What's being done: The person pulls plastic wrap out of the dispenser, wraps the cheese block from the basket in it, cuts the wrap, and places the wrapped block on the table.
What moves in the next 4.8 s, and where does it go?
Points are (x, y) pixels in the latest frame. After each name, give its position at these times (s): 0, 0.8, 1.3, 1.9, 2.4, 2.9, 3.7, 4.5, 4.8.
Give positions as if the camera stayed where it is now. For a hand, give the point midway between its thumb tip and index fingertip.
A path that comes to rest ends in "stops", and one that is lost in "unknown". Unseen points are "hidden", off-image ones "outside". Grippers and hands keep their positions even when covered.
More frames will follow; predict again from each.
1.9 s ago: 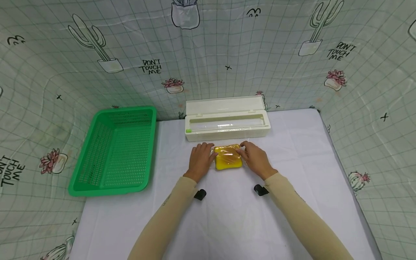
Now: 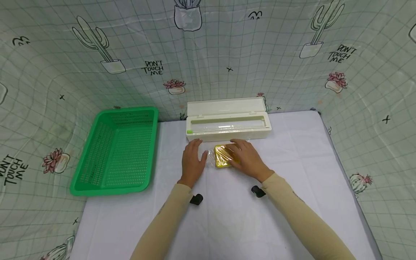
small green slide cutter: (190, 132) (190, 132) (190, 132) (190, 132) (190, 131) (196, 131) (199, 131) stops
left hand: (207, 145) (190, 133) (190, 133) (189, 133) (189, 132) (189, 132) (189, 132) (193, 131) (193, 130)
right hand: (228, 153) (206, 138) (197, 133) (193, 132) (193, 130) (198, 130) (201, 131) stops

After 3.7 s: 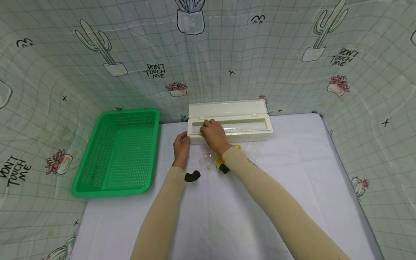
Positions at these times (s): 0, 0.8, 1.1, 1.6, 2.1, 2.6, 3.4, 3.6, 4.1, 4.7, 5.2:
small green slide cutter: (201, 133) (202, 133) (203, 133) (204, 132) (206, 133) (208, 132) (208, 132) (208, 133) (209, 133) (217, 132) (219, 132)
right hand: (203, 132) (203, 132) (204, 133) (206, 132) (207, 132) (209, 132) (210, 132) (210, 132) (211, 131) (219, 131) (220, 131)

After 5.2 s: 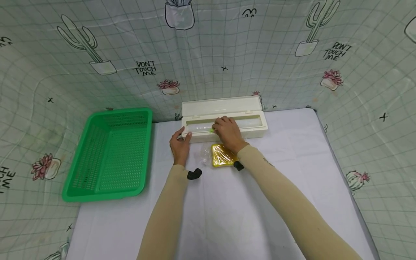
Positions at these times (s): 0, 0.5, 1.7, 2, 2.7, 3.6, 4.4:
small green slide cutter: (213, 130) (217, 130) (223, 130) (223, 130) (225, 129) (225, 129) (255, 127)
right hand: (215, 129) (219, 129) (226, 128) (226, 128) (227, 128) (225, 129) (254, 126)

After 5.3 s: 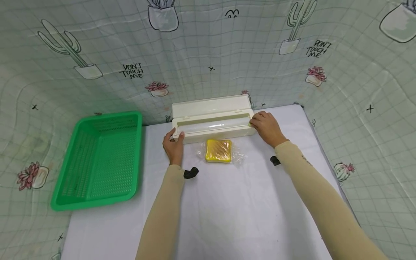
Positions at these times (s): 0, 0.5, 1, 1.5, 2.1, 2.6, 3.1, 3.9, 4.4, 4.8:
left hand: (181, 130) (182, 130) (181, 131) (187, 141) (204, 142) (209, 146) (211, 153) stops
right hand: (251, 124) (255, 124) (255, 123) (254, 135) (241, 140) (234, 142) (235, 147) (251, 124) (253, 124) (253, 132)

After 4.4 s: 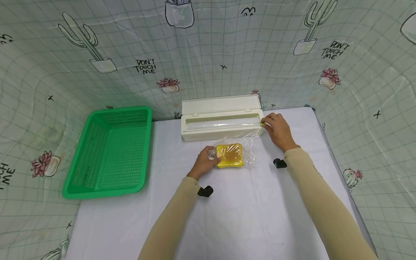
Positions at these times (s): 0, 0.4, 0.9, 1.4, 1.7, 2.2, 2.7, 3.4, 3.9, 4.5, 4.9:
left hand: (219, 153) (220, 152) (219, 151) (215, 146) (213, 149) (210, 150) (226, 150) (228, 159) (225, 157) (222, 160) (224, 171)
right hand: (262, 124) (262, 133) (248, 144) (249, 145) (252, 148) (255, 153) (240, 151) (234, 159) (241, 164) (237, 170) (233, 174)

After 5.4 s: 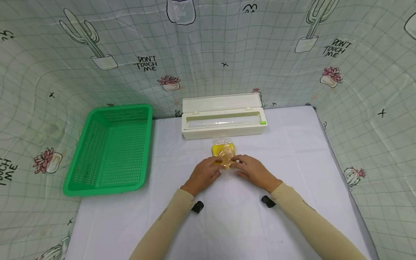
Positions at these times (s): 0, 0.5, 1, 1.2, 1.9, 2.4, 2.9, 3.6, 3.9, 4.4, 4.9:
left hand: (224, 170) (221, 163) (224, 166) (225, 167) (226, 164) (223, 165) (224, 160) (218, 139) (219, 140) (221, 146) (222, 151)
right hand: (234, 169) (234, 162) (234, 159) (234, 161) (230, 162) (229, 165) (231, 160) (230, 140) (229, 141) (228, 144) (227, 152)

